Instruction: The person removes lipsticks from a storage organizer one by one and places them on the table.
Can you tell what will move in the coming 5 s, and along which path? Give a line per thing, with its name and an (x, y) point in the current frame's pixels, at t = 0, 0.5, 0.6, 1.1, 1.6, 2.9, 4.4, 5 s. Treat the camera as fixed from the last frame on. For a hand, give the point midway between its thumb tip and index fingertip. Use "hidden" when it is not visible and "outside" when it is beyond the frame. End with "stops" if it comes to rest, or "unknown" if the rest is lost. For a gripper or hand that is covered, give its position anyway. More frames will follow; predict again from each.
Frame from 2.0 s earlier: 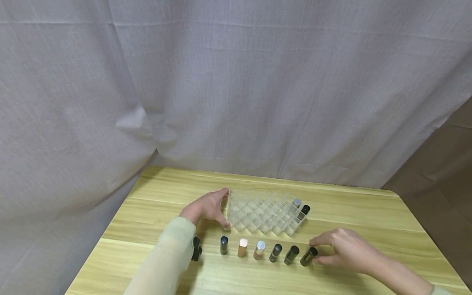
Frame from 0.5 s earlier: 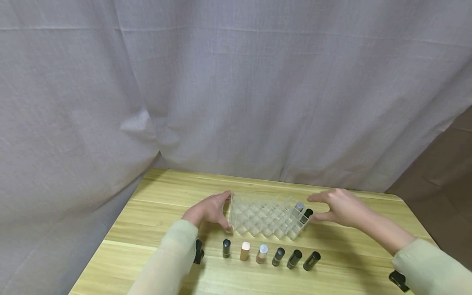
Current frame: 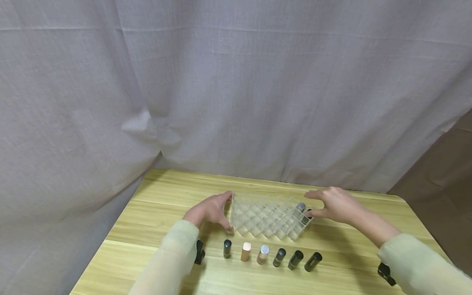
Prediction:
silver lipstick: (299, 211) (299, 211) (299, 211) (299, 211) (299, 211) (306, 201) (333, 244) (332, 261)
right hand: (312, 204) (309, 205) (309, 205) (307, 207) (307, 207) (316, 197) (345, 239) (344, 255)

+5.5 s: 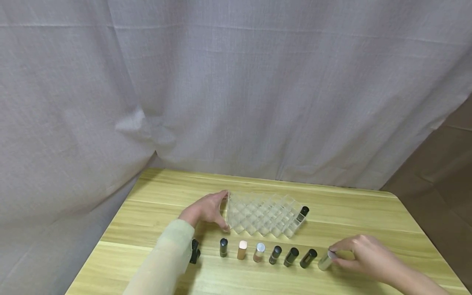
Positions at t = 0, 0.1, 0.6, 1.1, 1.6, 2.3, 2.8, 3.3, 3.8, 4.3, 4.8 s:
black lipstick with gold band: (302, 216) (302, 216) (302, 216) (302, 216) (302, 216) (302, 216) (302, 216) (302, 214) (302, 213) (305, 208) (312, 202)
right hand: (337, 255) (337, 256) (337, 249) (334, 228) (326, 212) (319, 207) (316, 207) (312, 210) (311, 209) (315, 204) (324, 200)

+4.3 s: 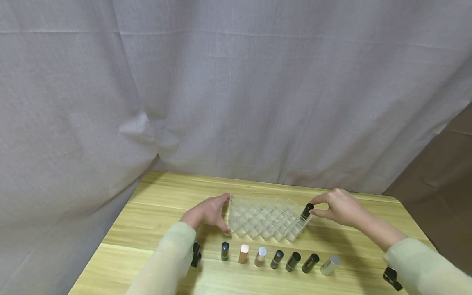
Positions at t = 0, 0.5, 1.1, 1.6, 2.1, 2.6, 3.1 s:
black lipstick with gold band: (307, 211) (314, 206) (331, 220) (351, 238) (353, 254) (351, 265) (349, 267)
right hand: (317, 208) (326, 204) (344, 217) (364, 234) (368, 251) (364, 261) (360, 263)

